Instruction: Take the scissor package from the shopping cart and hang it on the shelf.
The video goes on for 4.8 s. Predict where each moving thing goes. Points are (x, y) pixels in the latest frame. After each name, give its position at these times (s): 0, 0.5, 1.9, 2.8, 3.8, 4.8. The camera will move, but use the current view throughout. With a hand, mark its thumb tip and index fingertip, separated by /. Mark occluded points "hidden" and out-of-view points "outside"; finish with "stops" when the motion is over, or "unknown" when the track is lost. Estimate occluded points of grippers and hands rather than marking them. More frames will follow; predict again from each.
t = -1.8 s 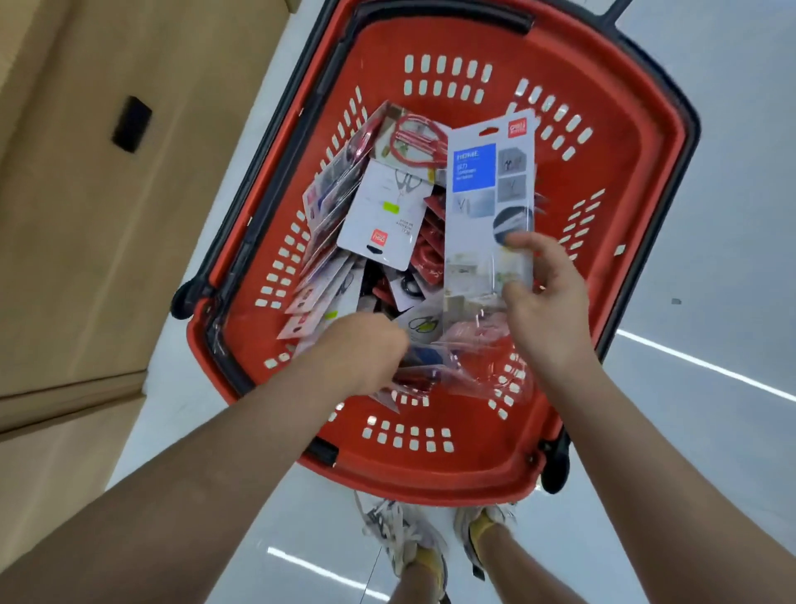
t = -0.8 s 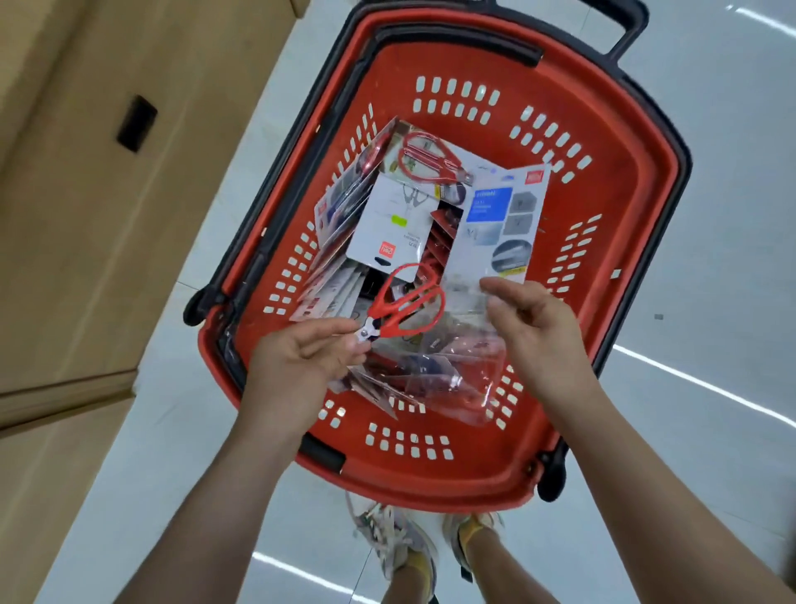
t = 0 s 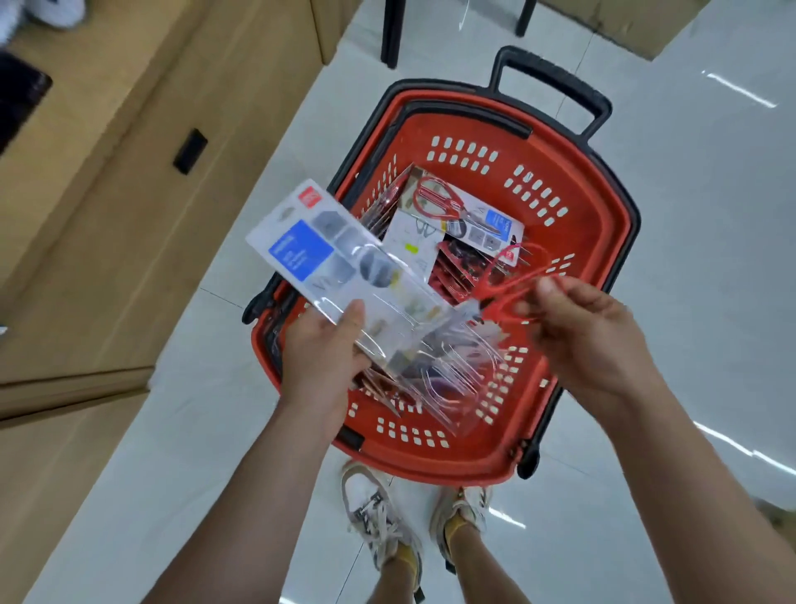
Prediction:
red-handled scissors: (488, 299) (593, 309) (476, 383) (479, 377) hidden (535, 273)
scissor blister package with white card: (354, 276) (357, 298) (432, 276) (443, 281) (449, 302) (540, 206)
left hand: (361, 301)/(365, 289) (375, 316)/(372, 301) (426, 319)/(433, 311) (432, 329)/(445, 320) (464, 372)/(448, 317) (410, 322)/(428, 278)
right hand: (529, 286)/(520, 294) (626, 335)/(630, 327) (488, 434)/(483, 409) (463, 380)/(500, 340) (490, 339)/(475, 323) (607, 269)/(562, 255)

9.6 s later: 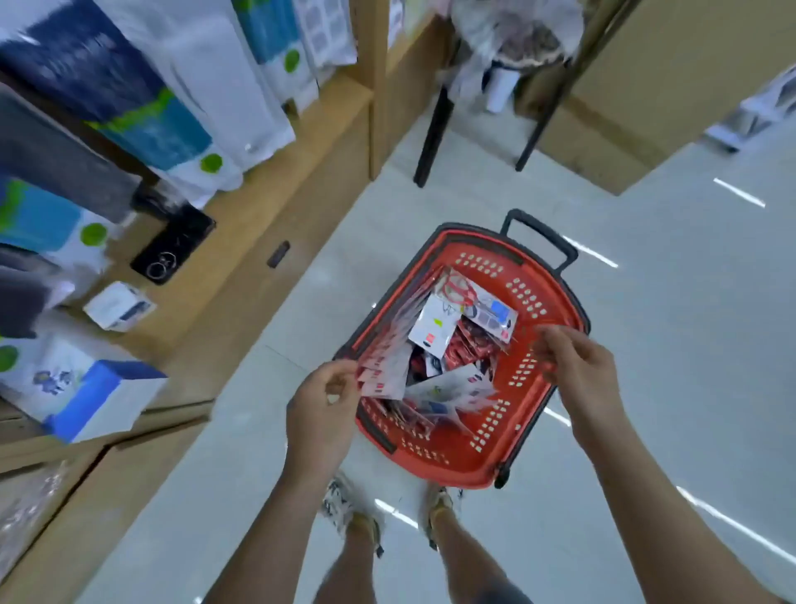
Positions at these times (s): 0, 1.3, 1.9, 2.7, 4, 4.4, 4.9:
small red scissor package: hidden hidden hidden (351, 393) (175, 430) hidden hidden
left hand: (351, 379)/(362, 367) (303, 366)/(303, 354) (324, 348)/(326, 336) (320, 401)/(315, 388) (78, 487)/(39, 410) unknown
right hand: (545, 328)/(527, 335) (418, 379)/(436, 359) (368, 353)/(368, 340) (361, 386)/(365, 372) (256, 258)/(286, 132) unknown

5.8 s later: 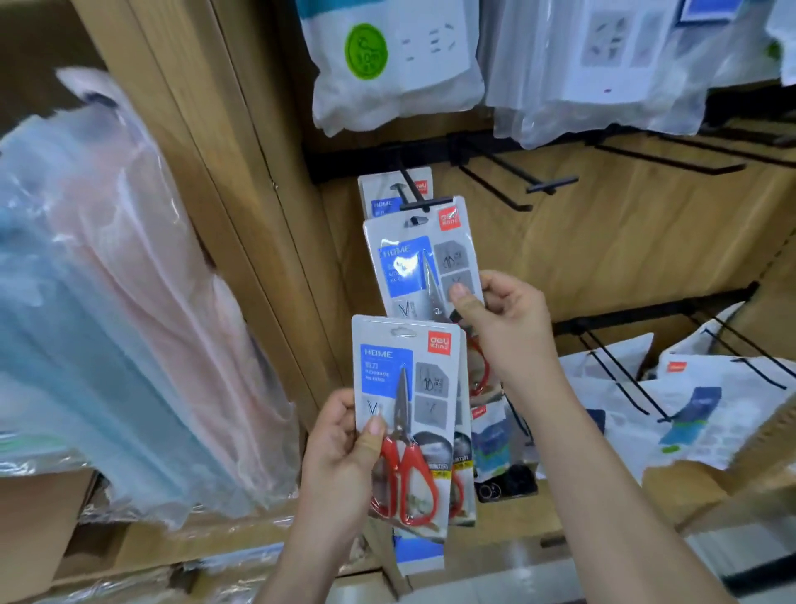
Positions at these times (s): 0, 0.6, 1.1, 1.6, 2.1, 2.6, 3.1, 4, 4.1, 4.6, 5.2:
small red scissor package: (429, 286) (422, 284) (424, 274) (414, 221) (414, 221) (414, 221) (414, 221) hidden hidden hidden hidden
small red scissor package: (405, 423) (417, 441) (413, 409) (408, 384) (439, 357) (447, 350) (446, 328) (417, 256) (414, 251) (409, 232) (409, 232)
small red scissor package: (463, 448) (468, 462) (461, 419) (466, 395) (481, 398) (509, 375) (494, 387) (512, 382) (506, 381) (458, 341) (424, 324)
left hand: (380, 418)/(385, 406) (391, 418)/(401, 400) (388, 395)/(390, 378) (387, 373)/(382, 360) (413, 342)/(404, 330) (413, 360)/(416, 342) (420, 322)/(404, 293) (407, 300)/(399, 273) (411, 305)/(401, 278) (461, 396)/(462, 376) (412, 328)/(424, 336)
right hand: (452, 285)/(445, 278) (448, 283)/(441, 293) (473, 338)/(461, 354) (468, 282)/(493, 272) (475, 400)/(474, 366) (535, 380)/(517, 352) (508, 401)/(500, 363) (561, 376)/(551, 373) (558, 375)/(547, 374) (534, 358)/(499, 369) (501, 384)/(478, 400)

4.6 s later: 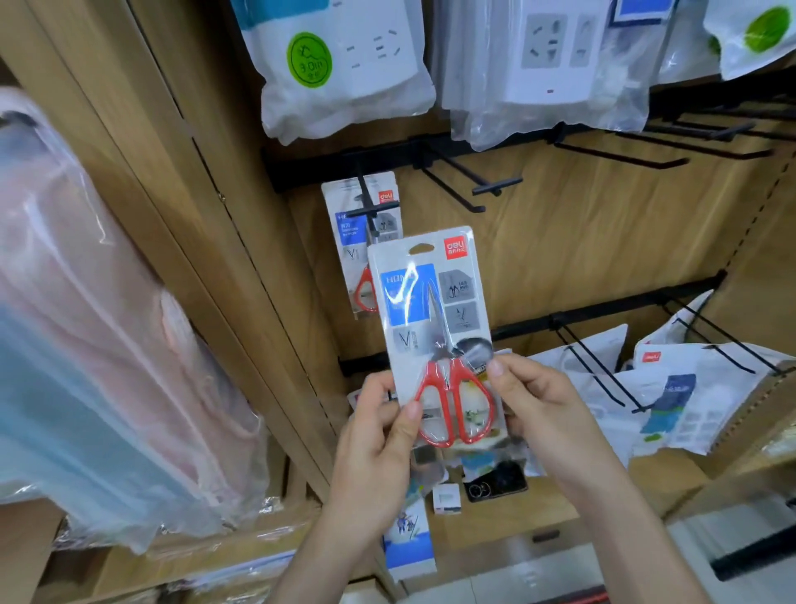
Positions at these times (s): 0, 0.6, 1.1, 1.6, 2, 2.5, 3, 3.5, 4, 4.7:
small red scissor package: (438, 342) (404, 327) (381, 277) (368, 247) stops
large red scissor package: hidden hidden hidden hidden hidden hidden outside outside outside (601, 553)
left hand: (421, 400)/(423, 380) (371, 334)/(385, 342) (363, 280)/(371, 296) (365, 321)/(357, 303) (450, 541)/(469, 550) outside outside outside outside (582, 564)/(603, 554)
right hand: (492, 358)/(459, 371) (464, 385)/(442, 403) (456, 368)/(443, 341) (545, 415)/(522, 409) outside outside outside outside outside outside

